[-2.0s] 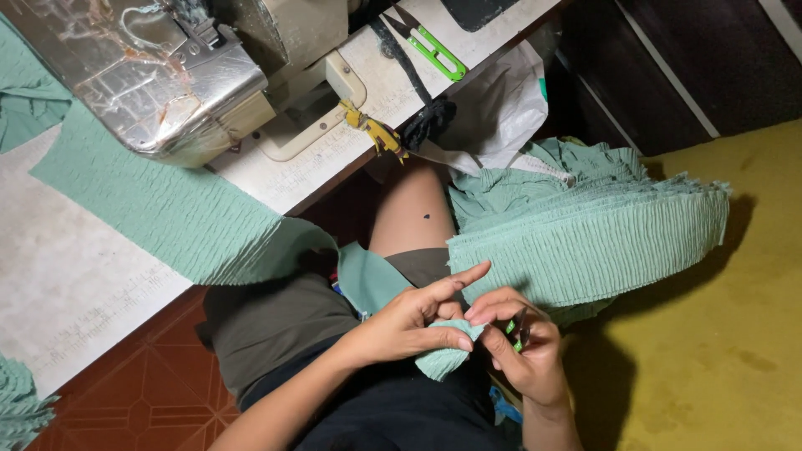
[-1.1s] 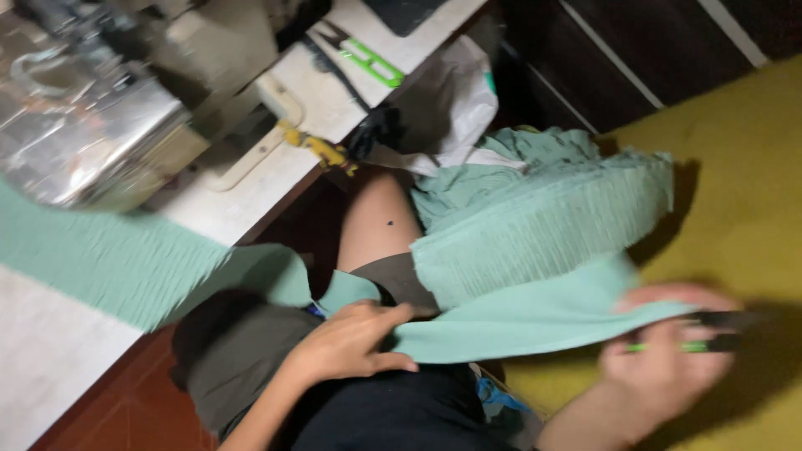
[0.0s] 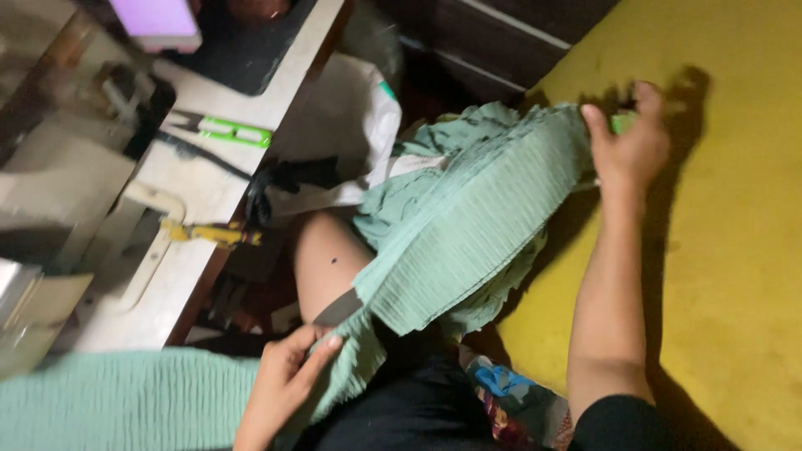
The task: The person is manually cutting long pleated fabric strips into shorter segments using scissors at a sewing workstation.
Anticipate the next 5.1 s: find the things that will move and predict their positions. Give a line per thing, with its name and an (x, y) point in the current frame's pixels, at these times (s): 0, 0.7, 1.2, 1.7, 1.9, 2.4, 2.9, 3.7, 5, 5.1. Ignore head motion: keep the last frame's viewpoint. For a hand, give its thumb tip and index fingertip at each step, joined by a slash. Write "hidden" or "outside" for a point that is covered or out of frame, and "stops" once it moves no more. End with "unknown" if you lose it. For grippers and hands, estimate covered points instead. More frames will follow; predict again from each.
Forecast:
green thread snips: (623, 116) (378, 309) (532, 325) (623, 157) (647, 114) (609, 113) (431, 320) (553, 295) (444, 294) (397, 320)
mint pleated fabric strip: (144, 401) (120, 423) (220, 413) (557, 290) (495, 226) (477, 225) (479, 229) (479, 229) hidden hidden
mint pleated fabric strip: hidden hidden hidden (173, 446) (182, 435) (188, 426) (145, 444) (222, 434) (483, 225) (483, 225)
mint pleated fabric strip: hidden hidden hidden hidden hidden hidden hidden hidden (166, 430) (150, 440)
left hand: (337, 340)/(332, 356) (341, 342)/(339, 354) (318, 417)/(337, 379) (308, 418)/(290, 434) (312, 358)/(305, 376) (333, 345)/(331, 361) (338, 342)/(336, 358) (348, 417)/(348, 376) (332, 331)/(332, 344) (335, 335)/(339, 342)
right hand: (589, 105)/(640, 88) (378, 321)/(376, 298) (500, 338)/(505, 319) (774, 122)/(777, 125) (623, 95)/(640, 110) (587, 109)/(604, 118) (416, 321)/(420, 294) (518, 293)/(516, 284) (442, 293)/(448, 271) (400, 330)/(399, 308)

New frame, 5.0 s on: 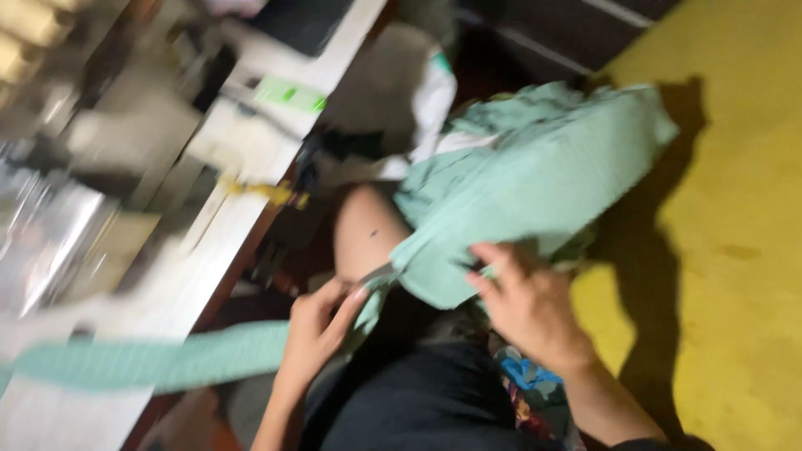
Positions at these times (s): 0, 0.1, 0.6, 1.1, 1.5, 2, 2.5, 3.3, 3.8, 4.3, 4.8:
green thread snips: (480, 268) (428, 289) (413, 286) (410, 276) (454, 335) (594, 203) (689, 113) (419, 282) (648, 310) (675, 166) (688, 96)
mint pleated fabric strip: (207, 357) (190, 364) (179, 372) (166, 373) (196, 359) (600, 295) (521, 210) (544, 211) (544, 211) (544, 211) hidden
mint pleated fabric strip: hidden outside outside outside outside (128, 363) (227, 340) (185, 377) (337, 347) (636, 304) (520, 213)
mint pleated fabric strip: hidden hidden hidden hidden hidden hidden hidden hidden hidden (218, 378) (248, 356)
left hand: (364, 292)/(363, 304) (366, 295)/(369, 303) (366, 301)/(374, 309) (360, 306)/(368, 312) (402, 364)/(390, 357) (399, 333)/(406, 339) (375, 294)/(356, 315) (388, 300)/(375, 330) (361, 356)/(325, 360) (331, 385)/(320, 391) (353, 290)/(350, 308)
right hand: (478, 267)/(486, 246) (431, 300)/(431, 278) (411, 298)/(415, 274) (410, 289)/(410, 270) (410, 353)/(416, 347) outside (657, 98)/(700, 88) (416, 297)/(420, 276) (585, 293)/(583, 287) outside (669, 86)/(690, 98)

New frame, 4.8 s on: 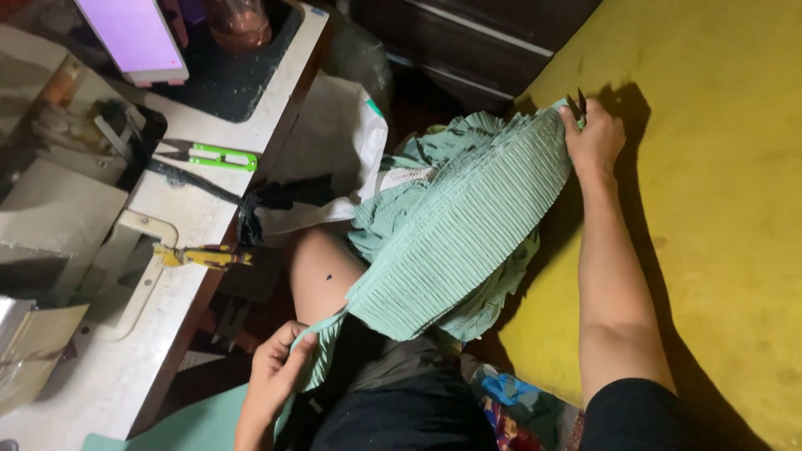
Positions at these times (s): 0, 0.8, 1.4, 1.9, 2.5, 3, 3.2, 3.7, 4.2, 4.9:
green thread snips: (580, 111) (368, 316) (537, 292) (574, 209) (607, 132) (374, 314) (376, 312) (555, 288) (584, 183) (605, 107)
mint pleated fabric strip: (200, 423) outside (336, 421) (532, 260) (471, 232) (459, 227) (459, 227) (459, 227) (459, 227) hidden
mint pleated fabric strip: hidden outside outside (161, 443) (204, 426) (201, 442) (195, 447) (351, 403) (526, 266) (484, 236)
mint pleated fabric strip: hidden hidden hidden hidden outside outside outside outside outside (203, 440)
left hand: (310, 334)/(309, 354) (326, 342)/(332, 356) (357, 447)/(376, 379) (282, 433)/(267, 450) (319, 342)/(319, 346) (323, 348)/(328, 346) (322, 351)/(327, 350) (361, 435)/(370, 386) (295, 428)/(302, 449) (310, 349)/(307, 376)
right hand: (563, 106)/(582, 113) (368, 329)/(366, 300) (498, 276)/(492, 272) (730, 95)/(749, 97) (574, 117)/(621, 100) (374, 324)/(374, 300) (377, 324)/(373, 305) (520, 284)/(514, 273) unknown

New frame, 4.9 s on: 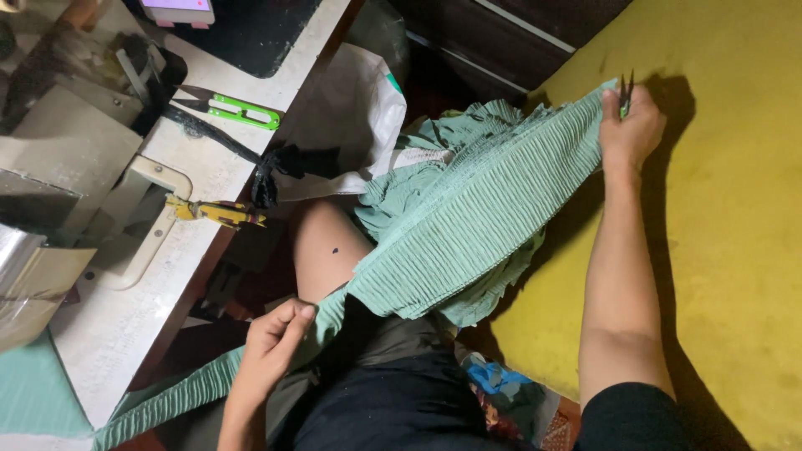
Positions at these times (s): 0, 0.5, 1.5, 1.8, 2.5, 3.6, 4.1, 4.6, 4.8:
green thread snips: (625, 100) (479, 258) (682, 243) (667, 184) (646, 98) (367, 297) (528, 296) (666, 145) (698, 109)
mint pleated fabric strip: (200, 386) (194, 393) (418, 341) (549, 289) (486, 217) (476, 210) (476, 210) (476, 210) hidden
mint pleated fabric strip: (35, 391) (35, 391) (35, 391) (105, 413) (193, 366) (177, 384) (317, 378) (556, 285) (509, 208)
mint pleated fabric strip: hidden hidden hidden hidden (21, 380) (21, 380) (21, 380) (133, 377) (139, 377)
left hand: (310, 310)/(304, 337) (333, 304)/(331, 327) (327, 405)/(303, 404) (291, 433)/(296, 427) (304, 314)/(309, 327) (333, 318)/(335, 323) (361, 389)/(364, 354) (276, 406)/(301, 395) (293, 337)/(298, 353)
right hand: (609, 89)/(617, 95) (464, 259)/(476, 234) (638, 228)/(652, 227) (785, 113)/(785, 118) (623, 87)/(630, 99) (369, 303)/(368, 288) (485, 295)/(477, 280) outside (688, 80)/(694, 88)

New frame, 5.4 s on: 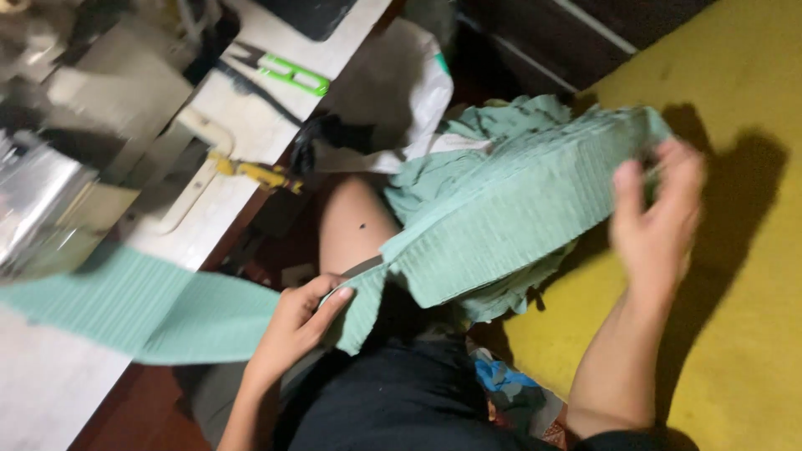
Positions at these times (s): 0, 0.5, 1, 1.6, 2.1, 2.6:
green thread snips: (652, 173) (406, 273) (541, 316) (762, 132) (750, 116) (693, 126)
mint pleated fabric strip: (188, 319) (174, 315) (250, 345) (538, 211) (562, 217) (517, 224)
mint pleated fabric strip: hidden hidden hidden (154, 347) (168, 347) (172, 349)
left hand: (349, 292)/(348, 302) (356, 302)/(352, 323) (375, 388)/(403, 330) (323, 311)/(312, 329) (339, 330)/(314, 352) (350, 304)/(317, 325)
right hand: (629, 168)/(661, 146) (405, 283)/(408, 264) (492, 319)/(490, 313) (741, 102)/(758, 129) (719, 97)/(739, 116) (651, 117)/(703, 109)

